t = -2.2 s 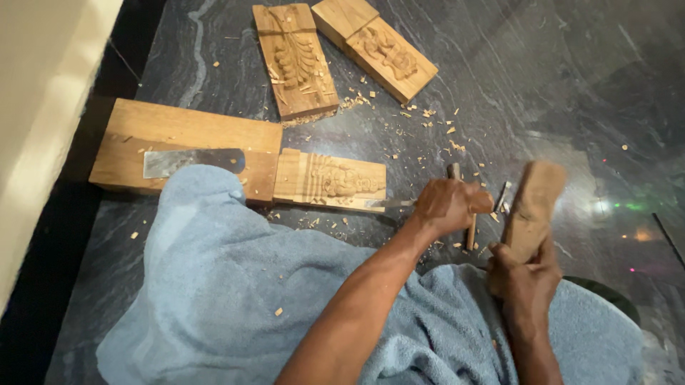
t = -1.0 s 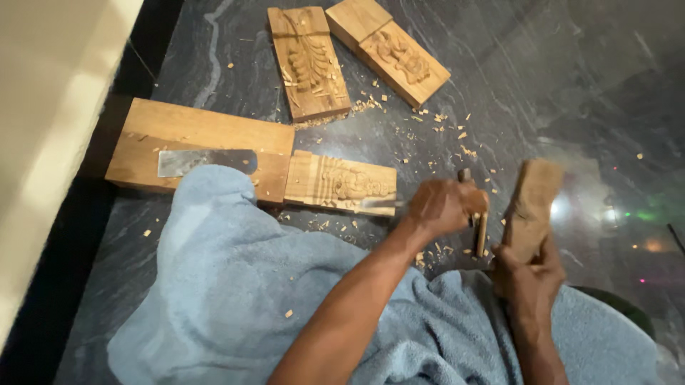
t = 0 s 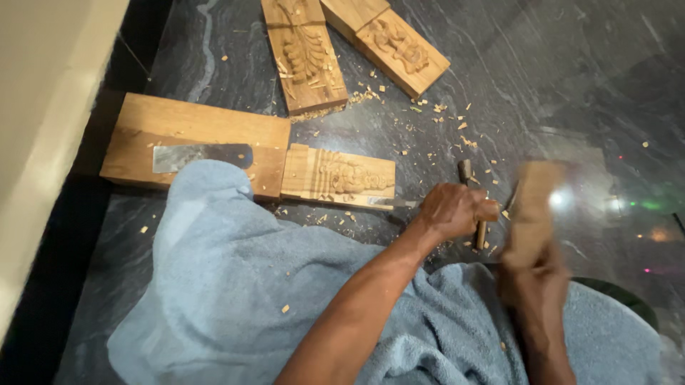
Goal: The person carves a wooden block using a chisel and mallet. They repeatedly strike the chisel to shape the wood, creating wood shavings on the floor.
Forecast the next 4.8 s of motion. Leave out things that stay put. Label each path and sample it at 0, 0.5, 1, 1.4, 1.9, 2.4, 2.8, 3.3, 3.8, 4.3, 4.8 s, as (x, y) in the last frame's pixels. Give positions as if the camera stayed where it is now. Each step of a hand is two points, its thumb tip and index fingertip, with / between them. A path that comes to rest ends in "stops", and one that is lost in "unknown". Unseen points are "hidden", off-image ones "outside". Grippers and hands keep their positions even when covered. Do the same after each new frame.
flat chisel with wooden handle: (433, 205) (446, 212) (432, 208) (432, 208) (424, 204) (437, 207) (424, 203) (425, 203) (435, 199) (434, 202) (435, 205)
wooden club mallet: (531, 227) (606, 232) (528, 230) (539, 230) (522, 224) (549, 230) (510, 227) (521, 230) stops
left hand: (475, 208)/(480, 206) (490, 231)/(508, 220) (473, 211)/(487, 207) (473, 214)/(481, 217) (463, 209)/(472, 203) (488, 211)/(488, 221) (468, 206)/(481, 214) (469, 205)/(475, 201) (473, 203)/(481, 197) (473, 209)/(479, 199) (471, 211)/(480, 201)
right hand: (505, 246)/(514, 235) (552, 251)/(592, 241) (502, 263)/(534, 235) (507, 253)/(534, 231) (496, 258)/(529, 225) (508, 251)/(533, 237) (487, 256)/(520, 226) (495, 257)/(527, 230) (495, 255)/(530, 228) (495, 256)/(530, 232) (494, 258)/(534, 234)

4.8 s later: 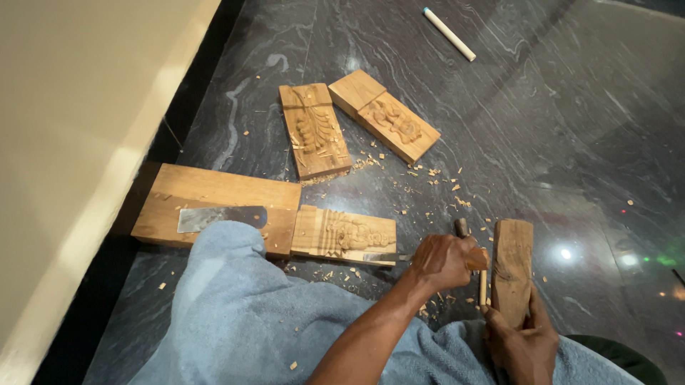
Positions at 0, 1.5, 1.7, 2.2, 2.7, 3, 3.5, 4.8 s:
flat chisel with wooden handle: (426, 258) (432, 257) (430, 257) (431, 257) (439, 265) (429, 264) (409, 256) (420, 258)
wooden club mallet: (512, 280) (548, 276) (523, 273) (529, 274) (577, 283) (568, 279) (514, 277) (535, 277)
left hand: (461, 263)/(468, 253) (467, 258)/(473, 247) (467, 258)/(469, 251) (469, 260)/(473, 253) (481, 272)/(493, 275) (479, 266)/(478, 264) (457, 264)/(465, 261) (463, 260)/(465, 257)
right hand: (488, 310)/(524, 284) (513, 299)/(543, 283) (496, 300)/(528, 277) (502, 302)/(525, 278) (534, 301)/(563, 293) (529, 297)/(558, 288) (488, 303)/(514, 279) (503, 295)/(533, 279)

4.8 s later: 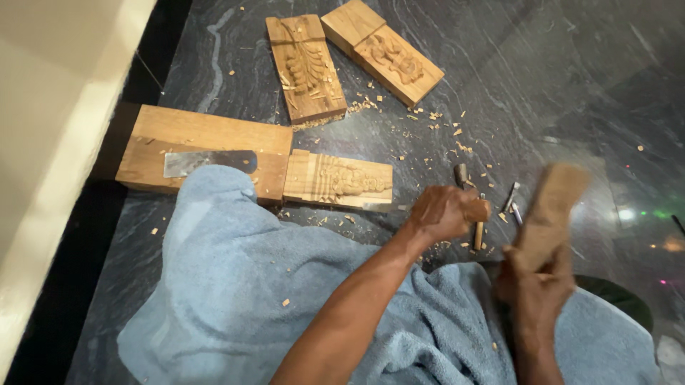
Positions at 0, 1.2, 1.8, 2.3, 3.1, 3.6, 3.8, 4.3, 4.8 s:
flat chisel with wooden handle: (426, 209) (409, 203) (413, 202) (413, 202) (412, 199) (402, 197) (403, 198) (425, 207) (413, 195)
wooden club mallet: (545, 227) (522, 224) (496, 221) (500, 220) (490, 215) (481, 212) (484, 213) (519, 215) (521, 215)
left hand: (470, 210)/(473, 207) (451, 211)/(458, 202) (457, 206)/(472, 205) (452, 209)/(466, 197) (449, 200)/(456, 191) (443, 199)/(448, 187) (440, 202)/(448, 188) (473, 209)/(480, 218) (448, 198)/(462, 179)
right hand: (509, 244)/(542, 229) (491, 252)/(518, 229) (477, 255)/(509, 223) (479, 250)/(501, 224) (469, 248)/(499, 209) (466, 243)/(503, 202) (463, 242)/(489, 208) (492, 240)/(521, 211) (492, 241)/(515, 219)

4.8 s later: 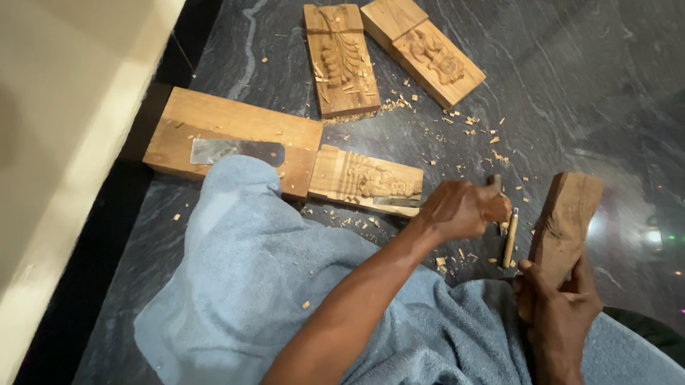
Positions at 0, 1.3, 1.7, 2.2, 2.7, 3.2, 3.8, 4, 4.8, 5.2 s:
flat chisel with wooden handle: (441, 204) (436, 199) (434, 206) (425, 214) (428, 215) (431, 212) (424, 210) (424, 211) (436, 210) (430, 201)
wooden club mallet: (560, 238) (541, 220) (570, 225) (527, 237) (610, 255) (538, 240) (508, 240) (510, 238) (555, 240) (562, 238)
left hand: (478, 211)/(496, 194) (485, 200)/(488, 192) (469, 212)/(476, 207) (468, 223)/(480, 221) (471, 219)/(476, 222) (466, 220)/(474, 214) (463, 222)/(478, 213) (466, 219)/(479, 211) (479, 218)/(491, 219) (464, 206)/(475, 196)
right hand: (525, 263)/(551, 242) (517, 246)/(555, 213) (535, 253)/(567, 227) (503, 266)/(539, 240) (553, 273)/(590, 263) (503, 269)/(551, 239) (485, 272)/(516, 237) (484, 268)/(518, 230) (516, 265)/(556, 238) (521, 268)/(559, 243)

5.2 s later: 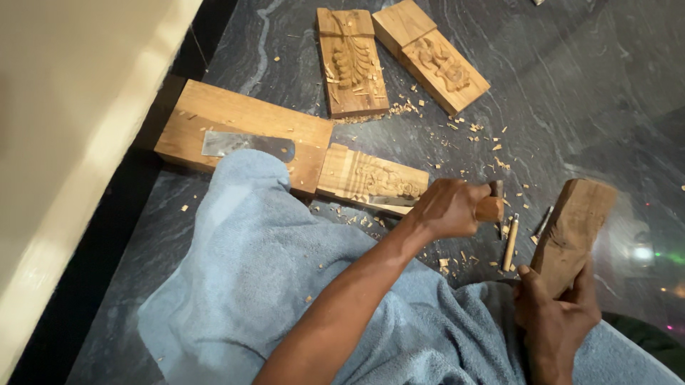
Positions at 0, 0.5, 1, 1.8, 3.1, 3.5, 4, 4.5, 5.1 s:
flat chisel with wooden handle: (438, 204) (432, 203) (448, 206) (507, 236) (468, 199) (472, 204) (460, 198) (453, 192) (451, 195)
wooden club mallet: (567, 244) (518, 237) (535, 247) outside (580, 218) (587, 217) (553, 215) (542, 207) (534, 211)
left hand: (471, 210)/(482, 201) (466, 210)/(474, 202) (488, 214)/(503, 221) (567, 261)/(564, 236) (511, 204)/(514, 192) (514, 204)/(521, 191) (505, 200)/(510, 189) (506, 190)/(507, 179) (500, 197)/(512, 191)
right hand: (526, 272)/(564, 249) (494, 271)/(538, 234) (506, 270)/(533, 246) (644, 288)/(659, 285) (546, 251)/(576, 222) (549, 244)/(578, 218) (534, 244)/(561, 219) (520, 235)/(540, 209) (517, 240)/(534, 209)

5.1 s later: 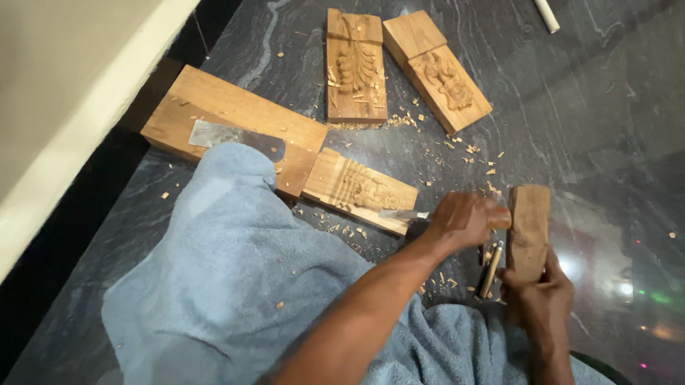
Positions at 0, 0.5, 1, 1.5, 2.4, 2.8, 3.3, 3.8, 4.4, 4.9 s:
flat chisel with wooden handle: (445, 216) (452, 222) (451, 221) (443, 234) (444, 242) (440, 240) (439, 193) (186, 181) (143, 238) (141, 233)
wooden club mallet: (527, 245) (558, 251) (556, 252) (529, 280) (576, 320) (516, 305) (494, 254) (497, 248) stops
left hand: (494, 225)/(507, 221) (498, 234)/(515, 228) (495, 234)/(513, 227) (480, 258)/(498, 247) (470, 276)/(474, 270) (475, 271)/(475, 268) (495, 231)/(493, 207) (278, 191)/(280, 170) (245, 225)/(220, 199) (261, 232)/(247, 197)
right hand: (506, 271)/(527, 242) (522, 268)/(543, 253) (520, 272)/(544, 255) (495, 299)/(527, 276) (523, 329)/(579, 313) (487, 320)/(538, 299) (487, 284)/(499, 254) outside outside outside

